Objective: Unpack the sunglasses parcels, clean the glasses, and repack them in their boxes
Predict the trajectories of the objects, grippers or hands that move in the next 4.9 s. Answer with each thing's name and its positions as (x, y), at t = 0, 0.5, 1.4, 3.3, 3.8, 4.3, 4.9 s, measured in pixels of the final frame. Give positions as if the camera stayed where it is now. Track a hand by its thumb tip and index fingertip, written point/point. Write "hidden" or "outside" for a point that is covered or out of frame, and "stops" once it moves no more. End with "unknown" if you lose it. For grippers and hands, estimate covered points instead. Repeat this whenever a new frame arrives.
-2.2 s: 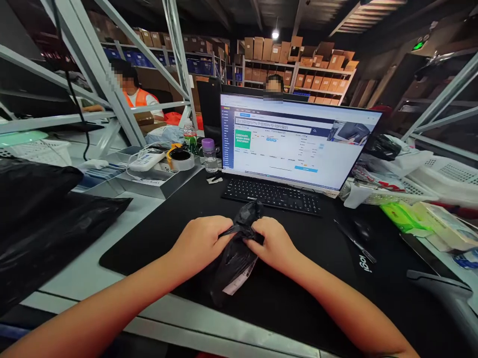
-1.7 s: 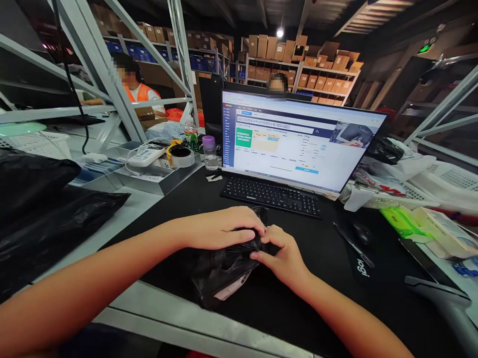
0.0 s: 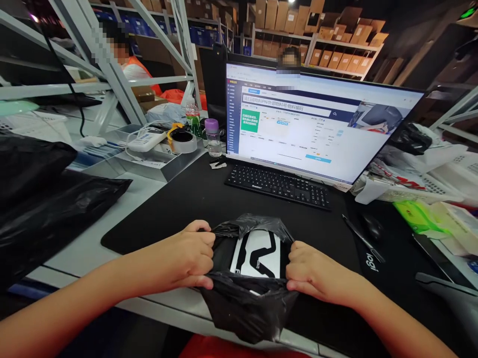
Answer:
black plastic mailer bag: (250, 283) (251, 255) (246, 285) (164, 204) stops
silver box sleeve with sunglasses print: (258, 257) (263, 257) (259, 305) (290, 234) (278, 232) (270, 223) (270, 211)
left hand: (215, 285)/(192, 278) outside/(242, 324) (221, 323)/(224, 334) (259, 255)/(244, 199) (260, 240)/(245, 199) (260, 248)/(233, 184) (251, 225)/(245, 189)
right hand: (286, 287)/(300, 290) (243, 348)/(264, 322) (284, 349)/(260, 334) (327, 215)/(303, 204) (308, 260)/(293, 196) (289, 245)/(297, 196) (307, 227)/(310, 190)

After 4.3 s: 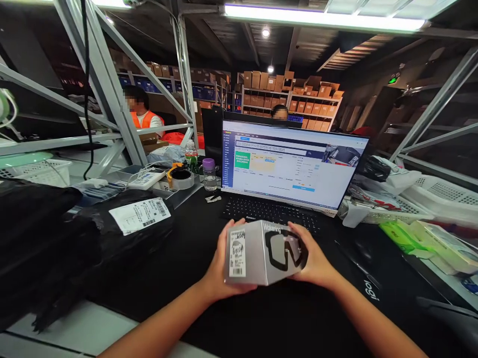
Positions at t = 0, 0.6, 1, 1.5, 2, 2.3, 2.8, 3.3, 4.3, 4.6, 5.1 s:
silver box sleeve with sunglasses print: (265, 253) (265, 241) (263, 237) (254, 246) (255, 249) (255, 247) (249, 233) (256, 230) (247, 265) (237, 259) (226, 256)
silver inner box tray: hidden hidden hidden hidden hidden hidden hidden hidden (312, 272) (305, 264) (304, 264)
left hand: (256, 280)/(229, 218) (247, 258)/(240, 221) (242, 251)/(235, 218) (233, 225)/(238, 236) (235, 233)/(226, 211) (239, 266)/(231, 205) (258, 228)/(237, 169) (274, 213)/(247, 166) (221, 280)/(231, 238) (213, 274)/(222, 234) (200, 271)/(209, 233)
right hand: (285, 276)/(287, 224) (299, 254)/(298, 217) (304, 262)/(297, 219) (296, 270)/(292, 220) (302, 273)/(290, 221) (289, 290)/(287, 223) (282, 301)/(290, 224) (285, 301)/(282, 227) (328, 303)/(316, 251) (328, 295)/(317, 245) (339, 294)/(325, 244)

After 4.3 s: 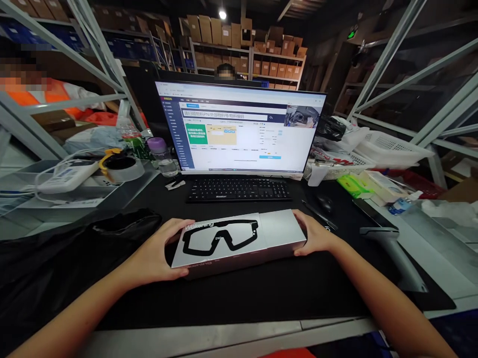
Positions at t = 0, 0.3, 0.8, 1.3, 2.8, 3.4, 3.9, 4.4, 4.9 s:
silver box sleeve with sunglasses print: (218, 244) (207, 242) (194, 241) (186, 221) (135, 219) stops
silver inner box tray: (281, 234) (276, 228) (276, 229) (272, 225) (246, 295) (242, 263) (242, 264) (221, 284) (221, 284)
blue wipe packet: hidden hidden hidden hidden hidden hidden (293, 180) (224, 223) (185, 215)
white product card: hidden hidden hidden hidden (279, 214) (279, 214) (272, 214) (264, 215) (255, 216)
white printed paper slip: hidden hidden hidden hidden (285, 215) (285, 215) (302, 196) (235, 254) (268, 228)
left hand: (191, 266)/(197, 223) (181, 263)/(185, 221) (164, 265)/(169, 223) (170, 237)/(132, 211) (131, 238)/(96, 168) (220, 284)/(213, 287) (225, 283)/(224, 286) (224, 233)/(223, 224) (176, 224)/(170, 209)
right hand: (295, 255)/(284, 215) (295, 249)/(285, 209) (304, 245)/(292, 207) (293, 242)/(289, 210) (288, 310)/(279, 314) (288, 235)/(285, 204) (307, 187)/(298, 190) (236, 246)/(231, 237) (273, 213)/(256, 212)

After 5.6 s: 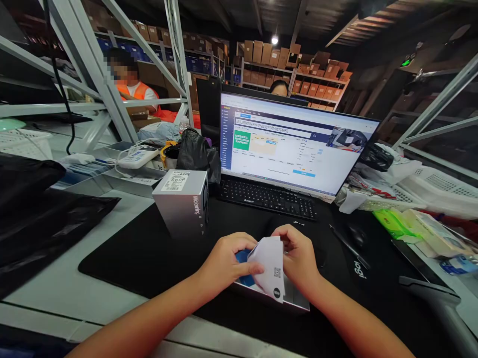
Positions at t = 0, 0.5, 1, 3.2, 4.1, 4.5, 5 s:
blue wipe packet: (245, 268) (246, 275) (262, 274) (236, 230) (283, 273) (288, 281) (278, 278)
white product card: (267, 266) (263, 261) (270, 252) (224, 220) (280, 252) (287, 284) (266, 278)
white printed paper slip: hidden hidden (329, 249) (329, 249) (329, 249) (323, 242) (328, 229)
left hand: (266, 266)/(262, 258) (251, 248)/(255, 256) (263, 259)/(253, 263) (232, 227)/(227, 207) (268, 264)/(260, 249) (264, 286)/(264, 292) (248, 281)/(248, 282)
right hand: (270, 248)/(272, 243) (267, 254)/(268, 245) (280, 237)/(282, 239) unknown

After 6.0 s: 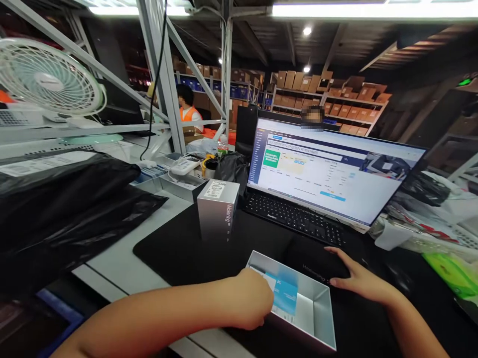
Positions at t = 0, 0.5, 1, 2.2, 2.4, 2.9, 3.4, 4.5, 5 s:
silver inner box tray: (290, 299) (296, 266) (304, 237) (334, 232) stops
black zippered glasses case: (314, 262) (372, 235) (355, 236) (288, 232) (320, 287) (299, 239) (276, 218) (322, 261) (286, 279)
gray drawstring pouch: hidden hidden hidden hidden hidden hidden hidden (323, 236) (316, 254)
left hand: (256, 324)/(251, 318) (267, 281)/(266, 277) (305, 259)/(301, 229) (304, 227)/(297, 205) (305, 284)/(317, 239) (310, 228)/(300, 203) (268, 187)/(280, 192) (333, 270)/(323, 246) (288, 287)/(282, 267)
right hand: (331, 279)/(323, 251) (378, 248)/(388, 227) (357, 249)/(376, 226) (355, 226)/(340, 211) (345, 244)/(324, 239) (346, 255)/(328, 250) (288, 271)/(276, 257) (335, 255)/(335, 243) (325, 265)/(324, 231)

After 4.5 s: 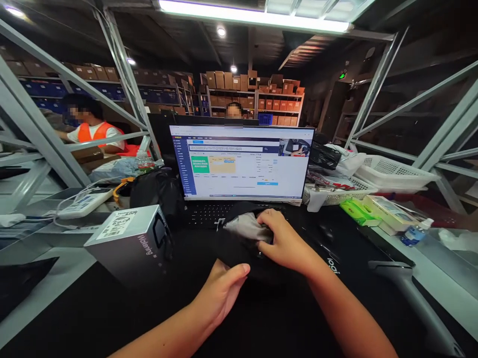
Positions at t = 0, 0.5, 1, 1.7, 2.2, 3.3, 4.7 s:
black zippered glasses case: (250, 254) (216, 291) (232, 309) (235, 296) (237, 287) stops
gray drawstring pouch: (248, 229) (241, 251) (289, 241) (231, 263) (208, 249) (214, 248) (201, 251)
sunglasses in translucent white wrap: hidden hidden hidden hidden (246, 227) (245, 233) (304, 223)
left hand: (253, 260)/(248, 239) (216, 299)/(216, 278) (227, 329)/(216, 307) (227, 271)/(229, 244) (180, 255)/(187, 244) (188, 261)/(191, 250) (180, 248)/(185, 250)
right hand: (261, 242)/(257, 231) (249, 257)/(244, 224) (282, 236)/(275, 219) (240, 270)/(226, 241) (251, 236)/(246, 222) (232, 244)/(232, 235) (316, 222)/(318, 219)

